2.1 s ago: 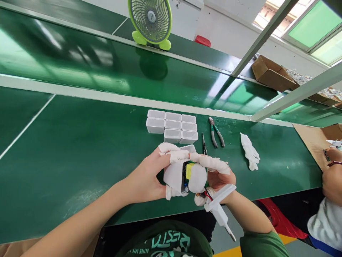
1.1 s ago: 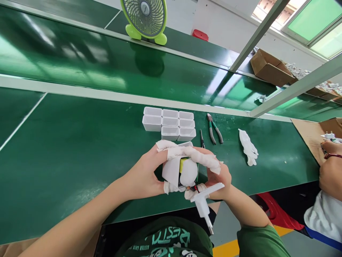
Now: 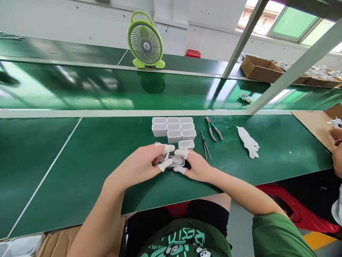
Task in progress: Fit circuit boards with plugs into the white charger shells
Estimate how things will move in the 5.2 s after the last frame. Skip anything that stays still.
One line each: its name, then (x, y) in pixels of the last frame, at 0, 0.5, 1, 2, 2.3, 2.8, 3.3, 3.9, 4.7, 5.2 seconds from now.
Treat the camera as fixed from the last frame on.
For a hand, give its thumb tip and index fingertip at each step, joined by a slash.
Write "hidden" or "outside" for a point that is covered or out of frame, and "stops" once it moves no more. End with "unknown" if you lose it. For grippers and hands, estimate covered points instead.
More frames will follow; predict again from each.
white charger shell: (176, 163) (173, 176) (149, 186) (147, 216) (156, 226) hidden hidden hidden hidden hidden
circuit board with white plug: (168, 156) (168, 167) (104, 204) (143, 203) (152, 211) hidden outside hidden hidden hidden
left hand: (164, 159)/(158, 164) (169, 162)/(167, 169) (169, 155)/(172, 154) (165, 133)/(161, 138) (164, 134)/(159, 138) (157, 146)/(161, 143) (150, 144)/(156, 141) (157, 144)/(162, 144) (164, 151)/(160, 153) (170, 159)/(172, 162)
right hand: (175, 169)/(173, 156) (173, 166)/(174, 155) (175, 168)/(174, 159) (198, 177)/(204, 161) (193, 177)/(199, 163) (232, 167)/(212, 153) (256, 146)/(239, 138) (250, 177)/(246, 155) (211, 186)/(208, 170) (224, 206)/(202, 176)

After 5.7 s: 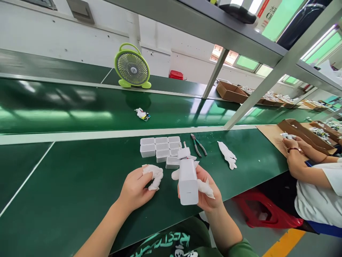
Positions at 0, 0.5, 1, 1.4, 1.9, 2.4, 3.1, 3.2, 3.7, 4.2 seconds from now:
white charger shell: (188, 183) (185, 118) (180, 114) stops
circuit board with white plug: (185, 153) (186, 111) (179, 106) stops
white charger shell: (173, 163) (173, 163) (173, 163) (173, 163) (173, 163) (173, 163) (173, 162) (172, 166) (172, 172) (173, 181)
circuit board with white plug: (142, 114) (142, 114) (142, 114) (116, 112) (137, 108) (204, 184) (205, 157) (205, 157) (197, 159) (186, 169)
left hand: (153, 176)/(157, 178) (148, 159)/(151, 152) (131, 132)/(124, 125) (120, 114)/(114, 110) (135, 117)/(123, 101) unknown
right hand: (195, 181)/(183, 167) (188, 114)/(191, 113) (196, 142)/(199, 132) (198, 153)/(197, 141) (200, 155)/(196, 145) (211, 197)/(182, 173) (214, 161)/(197, 146) (212, 159)/(197, 145) (204, 166)/(188, 151) (190, 184)/(181, 159)

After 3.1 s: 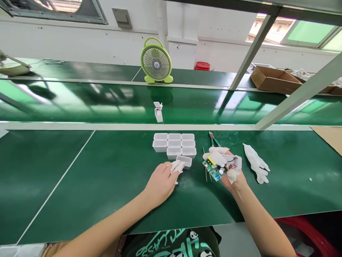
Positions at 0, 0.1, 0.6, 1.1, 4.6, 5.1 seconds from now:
white charger shell: (184, 163) (183, 167) (181, 173) (182, 184) (177, 189) (175, 184)
circuit board with white plug: (220, 166) (220, 166) (210, 167) (198, 179) (202, 196) (185, 190)
left hand: (174, 175)/(182, 173) (174, 175)/(180, 178) (178, 182)/(182, 166) (183, 189)/(183, 167) (182, 195)/(182, 166) (171, 184)/(176, 158)
right hand: (231, 176)/(212, 150) (229, 172)/(212, 148) (215, 178)/(200, 154) (196, 197)/(191, 163) (187, 200)/(185, 169) (186, 185)/(176, 168)

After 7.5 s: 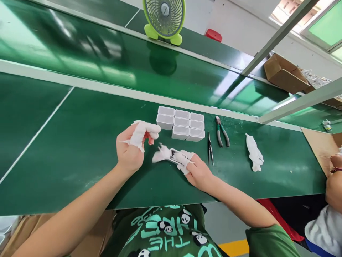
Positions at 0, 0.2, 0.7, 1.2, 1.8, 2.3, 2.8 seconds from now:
white charger shell: (177, 159) (176, 159) (177, 159) (176, 158) (176, 163) (184, 166) (183, 170)
circuit board with white plug: (165, 153) (164, 157) (165, 157) (165, 156) (167, 157) (190, 140) (193, 142)
left hand: (145, 125)/(156, 131) (145, 125)/(157, 130) (151, 125)/(160, 130) (157, 127)/(163, 132) (156, 127)/(163, 131) (180, 163)/(186, 150) (181, 168)/(190, 154)
right hand: (182, 168)/(174, 160) (178, 173)/(178, 152) (182, 167)/(185, 152) (181, 169)/(178, 155) (181, 167)/(182, 149) (193, 167)/(180, 153) (191, 172)/(179, 153)

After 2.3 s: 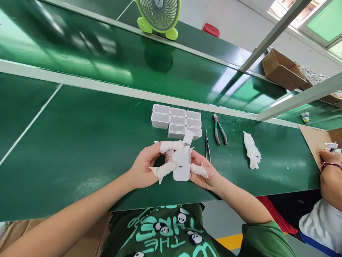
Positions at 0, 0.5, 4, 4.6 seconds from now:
white charger shell: (182, 165) (179, 168) (156, 67) (156, 67)
circuit board with white plug: (188, 138) (189, 140) (151, 49) (151, 49)

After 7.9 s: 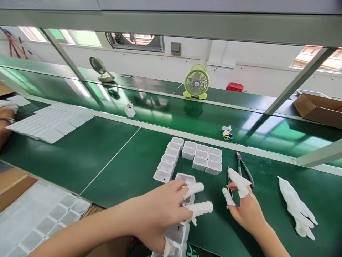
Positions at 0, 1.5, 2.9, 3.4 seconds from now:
row of white charger shells: (177, 218) (179, 177) (168, 176) (168, 176)
left hand: (169, 236)/(199, 208) (176, 182)/(182, 168) outside unknown

